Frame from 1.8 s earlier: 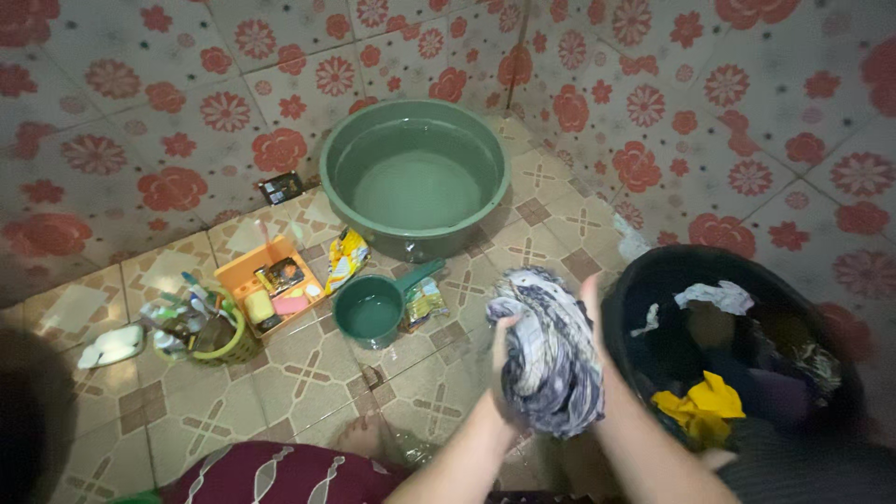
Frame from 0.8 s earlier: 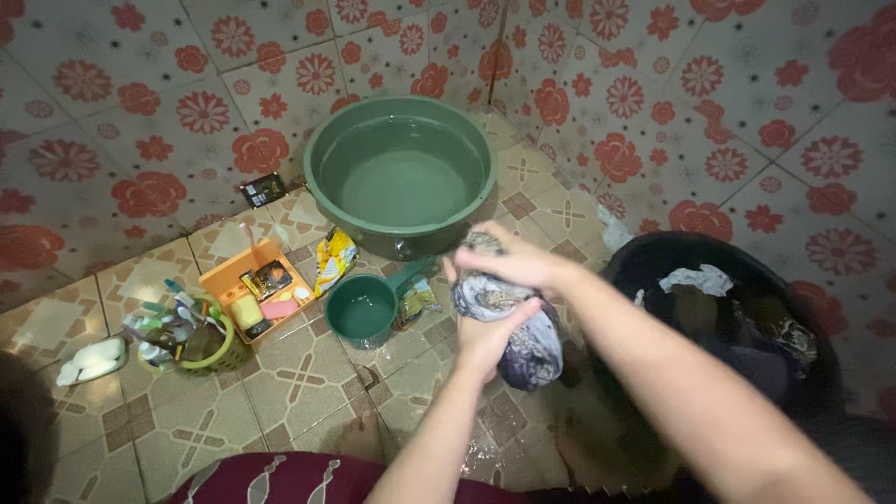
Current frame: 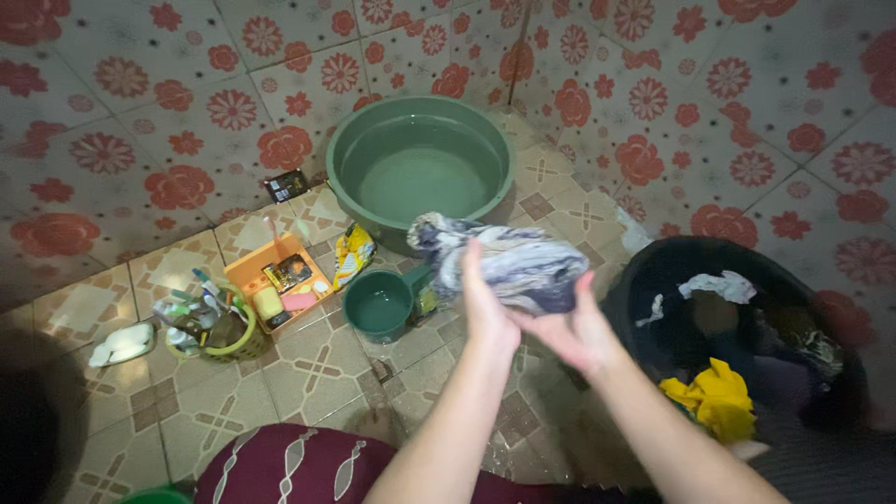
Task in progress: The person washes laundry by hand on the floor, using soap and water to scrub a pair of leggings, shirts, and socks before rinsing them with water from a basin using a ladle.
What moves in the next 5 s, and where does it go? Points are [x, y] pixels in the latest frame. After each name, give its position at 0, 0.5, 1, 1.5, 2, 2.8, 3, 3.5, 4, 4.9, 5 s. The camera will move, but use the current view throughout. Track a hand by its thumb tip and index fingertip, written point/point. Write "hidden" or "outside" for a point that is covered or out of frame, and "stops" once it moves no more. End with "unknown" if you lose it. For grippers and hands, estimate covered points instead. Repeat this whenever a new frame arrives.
navy and white patterned garment: [507, 266] [634, 277] [586, 300] [536, 345] [515, 379] [538, 312] [528, 313] [485, 306] [513, 308] [542, 311] [545, 302]
left hand: [474, 243]/[490, 239] [614, 319]/[623, 252] [595, 318]/[619, 312] [571, 356]/[590, 353] [557, 382]/[582, 360] [541, 276]/[526, 269] [517, 265]/[504, 261] [504, 265]/[491, 261] [505, 331]/[465, 261] [474, 267]/[473, 255] [511, 319]/[500, 278]
right hand: [593, 268]/[531, 263] [589, 192]/[566, 206] [493, 229]/[500, 240] [466, 294]/[479, 295] [459, 331]/[476, 333] [569, 294]/[547, 308] [569, 290]/[557, 302] [563, 252]/[563, 241] [527, 234]/[519, 257] [589, 211]/[588, 213] [588, 195]/[585, 192]

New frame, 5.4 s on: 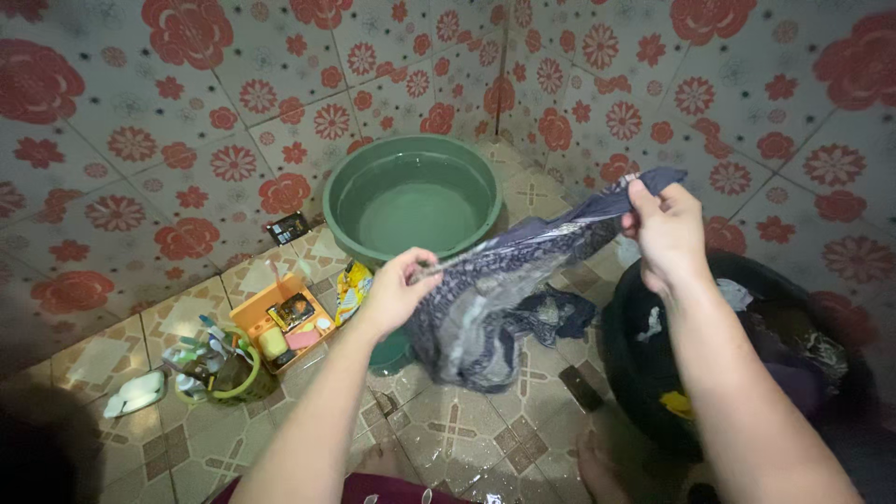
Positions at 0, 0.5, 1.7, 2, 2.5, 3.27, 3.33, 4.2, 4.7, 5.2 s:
navy and white patterned garment: [497, 294] [479, 326] [501, 364] [502, 375] [492, 358] [482, 288] [481, 288] [507, 295] [475, 384] [493, 380]
left hand: [440, 279]/[433, 275] [492, 256]/[498, 251] [493, 340]/[492, 328] [500, 339]/[498, 328] [491, 302]/[481, 271] [391, 283]/[367, 281] [389, 283]/[373, 287] [497, 328]/[491, 309] [499, 309]/[496, 303] [501, 323]/[491, 318]
right hand: [631, 180]/[625, 191] [498, 322]/[495, 250] [552, 326]/[567, 324] [558, 313]/[561, 321] [530, 262]/[526, 263] [615, 116]/[606, 125] [612, 124]/[602, 135] [587, 121]/[575, 131] [512, 338]/[487, 289] [506, 296]/[500, 282]

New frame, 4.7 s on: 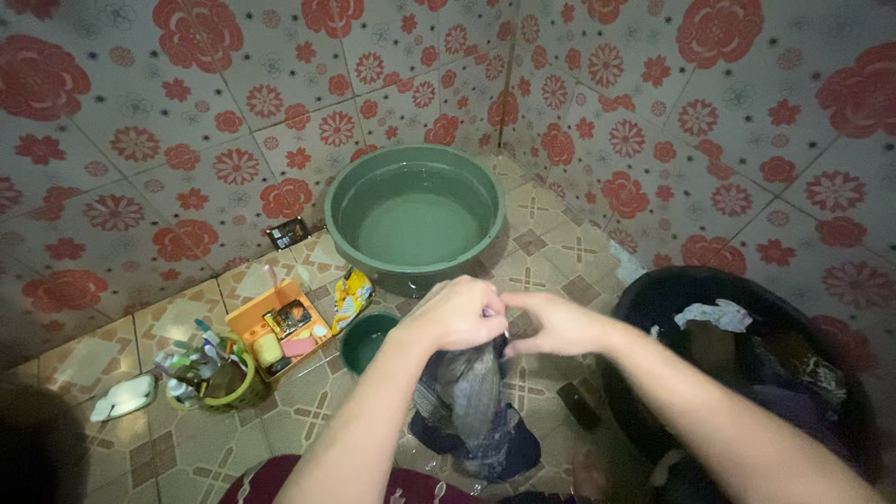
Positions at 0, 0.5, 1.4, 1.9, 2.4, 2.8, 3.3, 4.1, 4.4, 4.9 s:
navy and white patterned garment: [473, 399] [490, 395] [484, 394] [481, 398] [482, 398] [483, 384] [483, 382] [467, 365] [461, 337] [460, 348]
left hand: [499, 325]/[496, 319] [500, 339]/[490, 333] [499, 311]/[488, 308] [498, 318]/[494, 312] [501, 321]/[497, 315] [492, 306]/[488, 303] [478, 290]/[489, 289] [425, 322]/[430, 276] [429, 307]/[413, 255] [412, 249]/[443, 251]
right hand: [511, 354]/[488, 305] [506, 313]/[501, 298] [522, 298]/[525, 295] [515, 324]/[511, 331] [517, 324]/[529, 322] [545, 311]/[554, 315] [478, 281]/[484, 289] [524, 342]/[496, 295] [505, 295]/[501, 236] [520, 269]/[500, 268]

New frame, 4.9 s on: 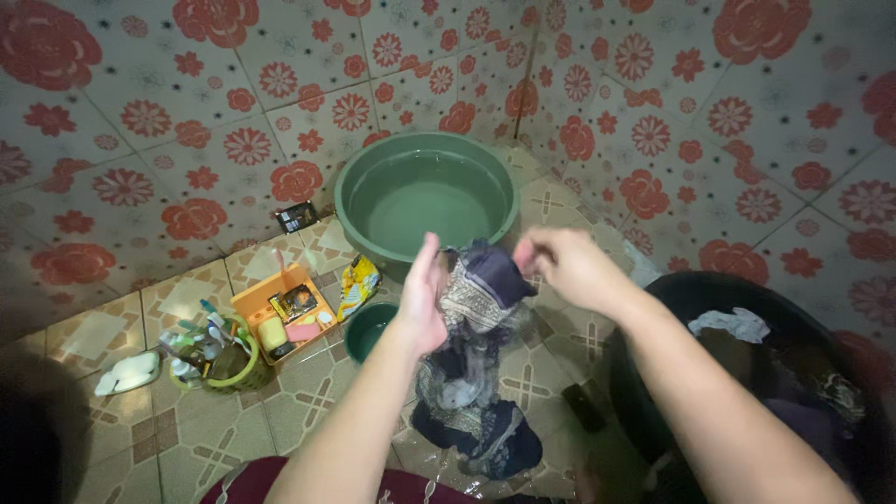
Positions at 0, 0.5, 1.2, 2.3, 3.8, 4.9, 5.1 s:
navy and white patterned garment: [473, 343] [476, 349] [470, 395] [472, 372] [488, 377] [478, 340] [471, 320]
green plastic ladle: [370, 333] [370, 333] [370, 333] [426, 209] [472, 184] [422, 185] [422, 185]
left hand: [428, 239]/[459, 242] [463, 270]/[466, 255] [431, 414]/[429, 410] [462, 296]/[462, 282] [493, 305]/[496, 293] [474, 198]/[483, 192] [482, 247]/[427, 211]
right hand: [539, 264]/[519, 263] [516, 301]/[502, 285] [409, 337]/[410, 303] [438, 263]/[441, 253] [477, 235]/[486, 226] [462, 284]/[466, 275] [475, 247]/[461, 254]

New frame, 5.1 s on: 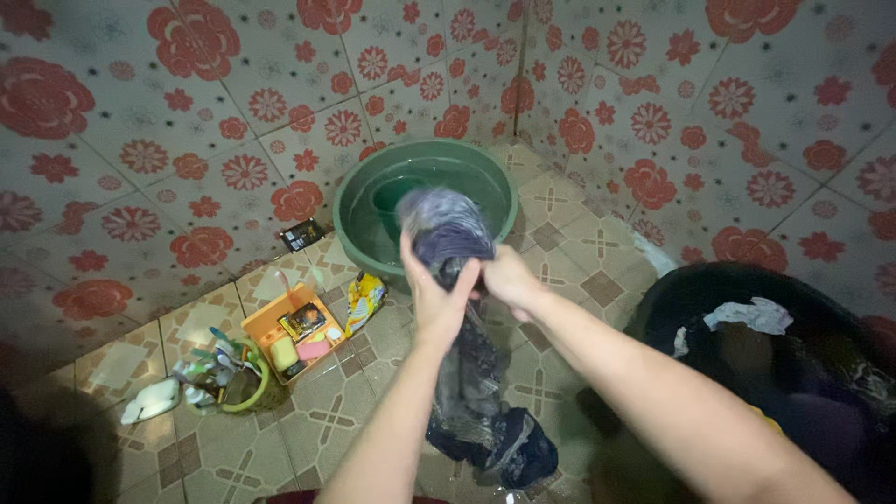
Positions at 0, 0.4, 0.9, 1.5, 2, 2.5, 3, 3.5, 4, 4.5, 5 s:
navy and white patterned garment: [469, 336] [493, 246] [512, 302] [511, 289] [512, 313] [511, 341] [550, 343] [528, 386] [501, 313] [473, 294] [458, 303]
left hand: [474, 260]/[413, 226] [483, 333]/[462, 307] [531, 277]/[513, 247] [518, 357]/[458, 281] [433, 247]/[465, 235] [535, 303]/[534, 289] [561, 286]/[580, 311] [557, 334]/[557, 336] [503, 267]/[503, 266] [540, 331]/[521, 283] [483, 261]/[479, 258]
right hand: [469, 258]/[457, 265] [565, 99]/[542, 97] [518, 353]/[531, 268] [512, 271]/[497, 264] [513, 263]/[492, 274] [539, 240]/[511, 255] [528, 230]/[525, 246] [499, 295]/[520, 290] [502, 353]/[497, 293] [486, 321]/[480, 259] [486, 387]/[494, 305]

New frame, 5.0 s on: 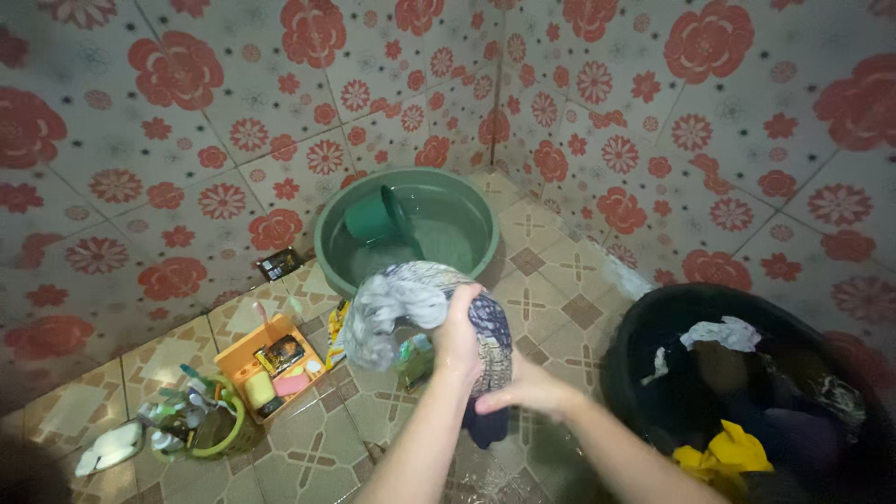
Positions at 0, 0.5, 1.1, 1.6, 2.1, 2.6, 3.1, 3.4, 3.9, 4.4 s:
navy and white patterned garment: [448, 329] [449, 322] [491, 373] [529, 390] [503, 407] [498, 416] [422, 369] [486, 276] [609, 358] [527, 379]
left hand: [472, 287]/[467, 284] [501, 287]/[470, 266] [501, 309]/[532, 323] [554, 340]/[580, 348] [479, 364]/[505, 363] [470, 352]/[507, 333] [441, 337]/[436, 304] [430, 274]/[439, 262] [603, 397]/[611, 366] [561, 422]/[579, 418]
right hand: [478, 413]/[482, 330] [543, 295]/[512, 300] [538, 290]/[514, 308] [586, 267]/[525, 268] [500, 330]/[506, 323] [488, 356]/[496, 331] [449, 423]/[434, 372] [525, 283]/[529, 259] [575, 270]/[565, 286] [483, 336]/[480, 318]

